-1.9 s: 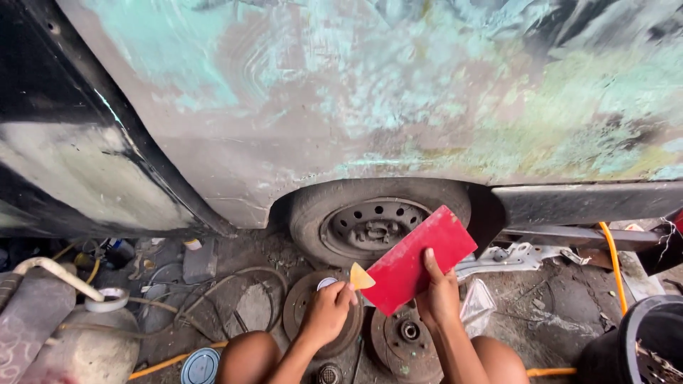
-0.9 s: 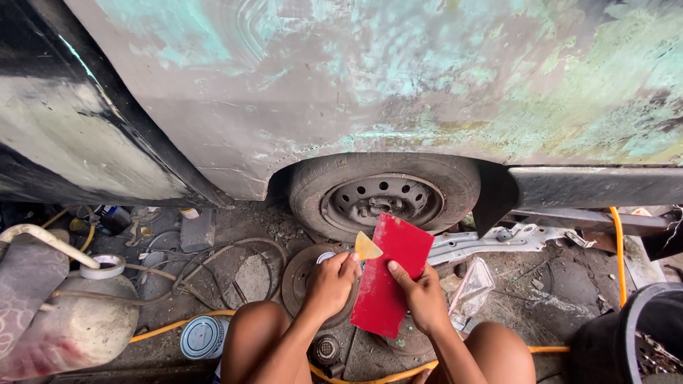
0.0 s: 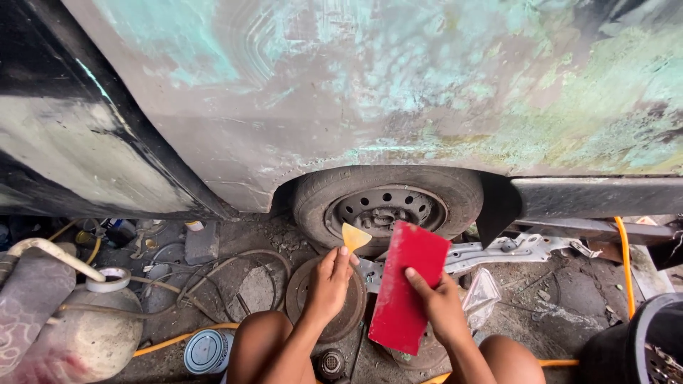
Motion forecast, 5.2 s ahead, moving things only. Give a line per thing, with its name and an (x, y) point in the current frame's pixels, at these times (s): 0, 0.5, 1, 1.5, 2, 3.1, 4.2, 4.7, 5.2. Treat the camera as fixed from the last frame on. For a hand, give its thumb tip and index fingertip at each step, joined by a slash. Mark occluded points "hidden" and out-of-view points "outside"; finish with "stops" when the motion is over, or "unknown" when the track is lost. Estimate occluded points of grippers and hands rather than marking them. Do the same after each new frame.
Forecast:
red rectangular spreader: (410, 287) (467, 256) (437, 265) (399, 296) (421, 280) hidden (430, 137) outside outside
small yellow putty knife: (352, 240) (383, 273) (402, 302) (368, 256) (343, 244) (346, 263) (334, 271) (319, 274) (294, 283)
left hand: (343, 251)/(356, 268) (375, 279)/(379, 294) (396, 306)/(379, 319) (353, 262)/(370, 285) (338, 252)/(347, 260) (342, 277)/(340, 283) (331, 283)/(325, 285) (317, 288)/(309, 291) (294, 296)/(295, 303)
right hand: (409, 272)/(409, 274) (479, 252)/(475, 245) (447, 246)/(442, 260) (398, 269)/(395, 271) (424, 273)/(425, 258) unknown

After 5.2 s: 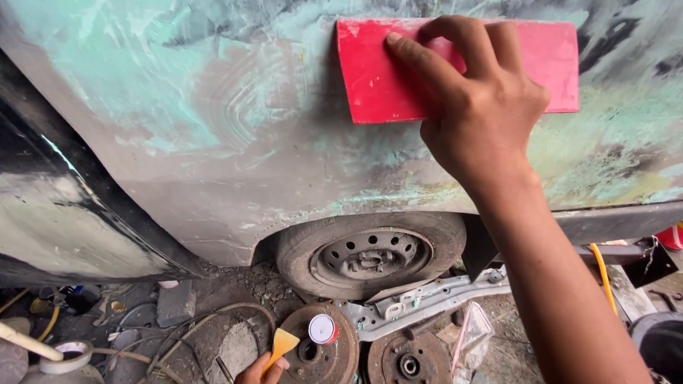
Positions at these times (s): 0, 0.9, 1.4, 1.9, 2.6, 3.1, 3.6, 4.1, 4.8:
red rectangular spreader: (459, 69) (537, 87) (516, 56) (437, 167) (484, 31) (449, 111) (419, 230) (442, 337) (442, 316)
small yellow putty knife: (282, 345) hidden hidden (288, 347) (303, 337) (298, 340) (288, 337) (304, 342) (342, 358)
right hand: (457, 82)/(394, 39) (523, 48)/(493, 42) (467, 13)/(458, 19) (396, 152)/(393, 142) (454, 51)/(415, 22) (407, 89)/(386, 87) (411, 229)/(377, 213) (443, 348)/(441, 331) (457, 321)/(455, 299)

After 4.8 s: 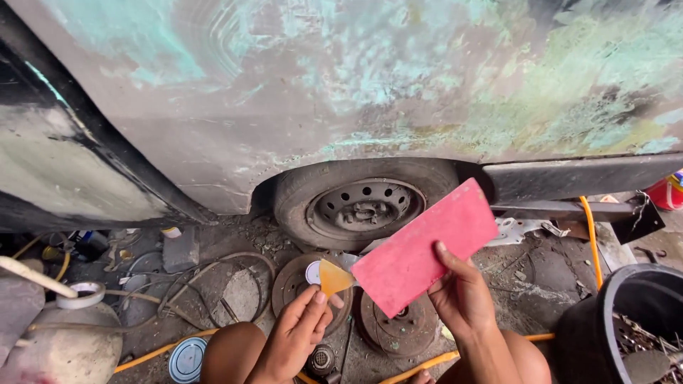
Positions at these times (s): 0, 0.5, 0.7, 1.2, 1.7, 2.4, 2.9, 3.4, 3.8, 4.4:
red rectangular spreader: (426, 246) (439, 238) (438, 242) (414, 258) (397, 248) (368, 253) (434, 155) (485, 198) (485, 209) (452, 229)
small yellow putty knife: (332, 282) (340, 276) (344, 277) (364, 272) (369, 233) (326, 202) (334, 173) (452, 267) (458, 278) (435, 235)
left hand: (321, 294)/(342, 306) (327, 289)/(332, 311) (331, 289)/(338, 308) (352, 281)/(355, 301) (358, 239)/(359, 263) (314, 218)/(327, 239) (333, 196)/(328, 185) (440, 277)/(423, 271) (448, 294)/(431, 298) (422, 241)/(421, 264)
right hand: (439, 249)/(439, 233) (442, 248)/(446, 232) (437, 253)/(441, 238) (406, 268)/(404, 264) (388, 251)/(390, 241) (366, 264)/(360, 252) (445, 145)/(427, 139) (458, 170)/(442, 180) (483, 180)/(448, 187) (431, 213)/(406, 228)

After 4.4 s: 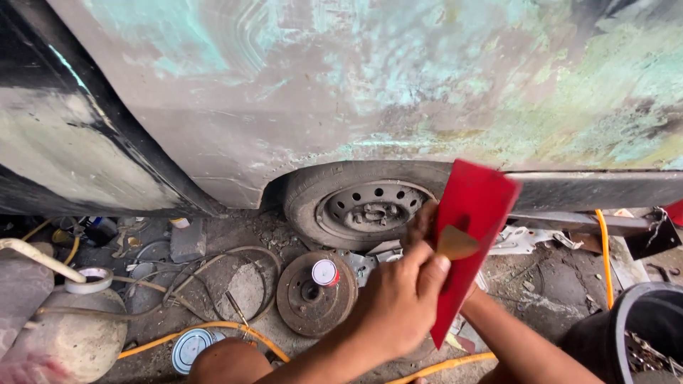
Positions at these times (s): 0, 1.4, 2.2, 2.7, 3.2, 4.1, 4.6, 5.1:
red rectangular spreader: (470, 240) hidden (419, 122) (472, 35) outside (430, 57) (417, 124) (458, 24)
small yellow putty knife: (452, 245) (320, 173) (340, 182) (354, 79) outside (425, 79) (410, 142) (429, 29)
left hand: (439, 252)/(436, 274) (306, 178)/(308, 215) (326, 182)/(331, 216) (384, 157)/(329, 81) outside (387, 24)/(389, 52) (384, 116)/(381, 124) (369, 51)/(385, 24)

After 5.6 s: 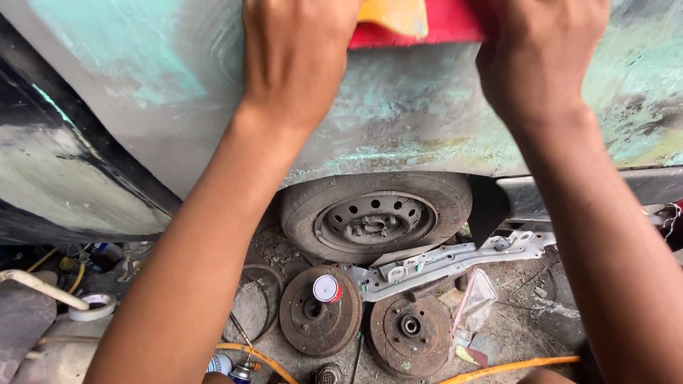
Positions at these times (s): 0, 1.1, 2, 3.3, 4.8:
red rectangular spreader: (427, 16) (393, 217) (445, 216) (432, 213) (467, 236)
small yellow putty knife: (391, 13) (377, 224) (393, 260) (365, 253) (428, 300)
left hand: (330, 12)/(343, 8) (353, 221)/(354, 225) (377, 272)/(389, 286) (356, 261)/(362, 289) (414, 306)/(401, 312)

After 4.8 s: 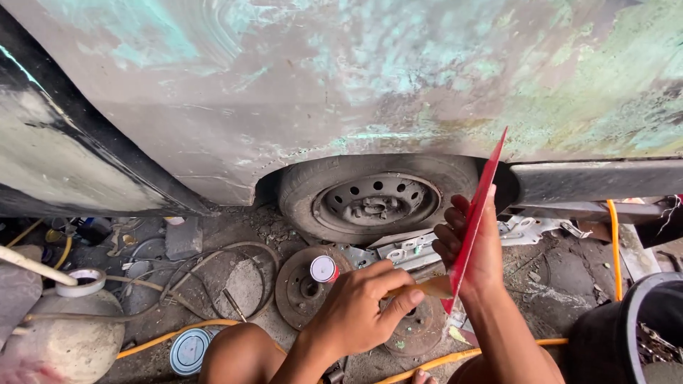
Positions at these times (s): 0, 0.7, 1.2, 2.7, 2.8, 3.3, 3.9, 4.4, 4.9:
red rectangular spreader: (475, 221) (452, 233) (420, 241) (469, 220) (436, 238) (399, 256) (382, 282) (416, 261) (482, 232)
small yellow putty knife: (432, 287) (424, 271) (384, 237) (419, 274) (401, 246) (355, 217) (331, 206) (387, 248) (453, 319)
left hand: (419, 294)/(403, 298) (415, 285)/(405, 297) (365, 249)/(375, 268) (406, 281)/(390, 300) (391, 264)/(391, 282) (351, 237)/(359, 258) (325, 228)/(332, 253) (380, 260)/(377, 285) (442, 324)/(415, 329)
right hand: (494, 184)/(461, 207) (469, 199)/(446, 219) (427, 210)/(425, 223) (475, 198)/(473, 219) (445, 210)/(449, 226) (402, 228)/(411, 236) (374, 247)/(374, 254) (416, 222)/(409, 240) (473, 205)/(461, 226)

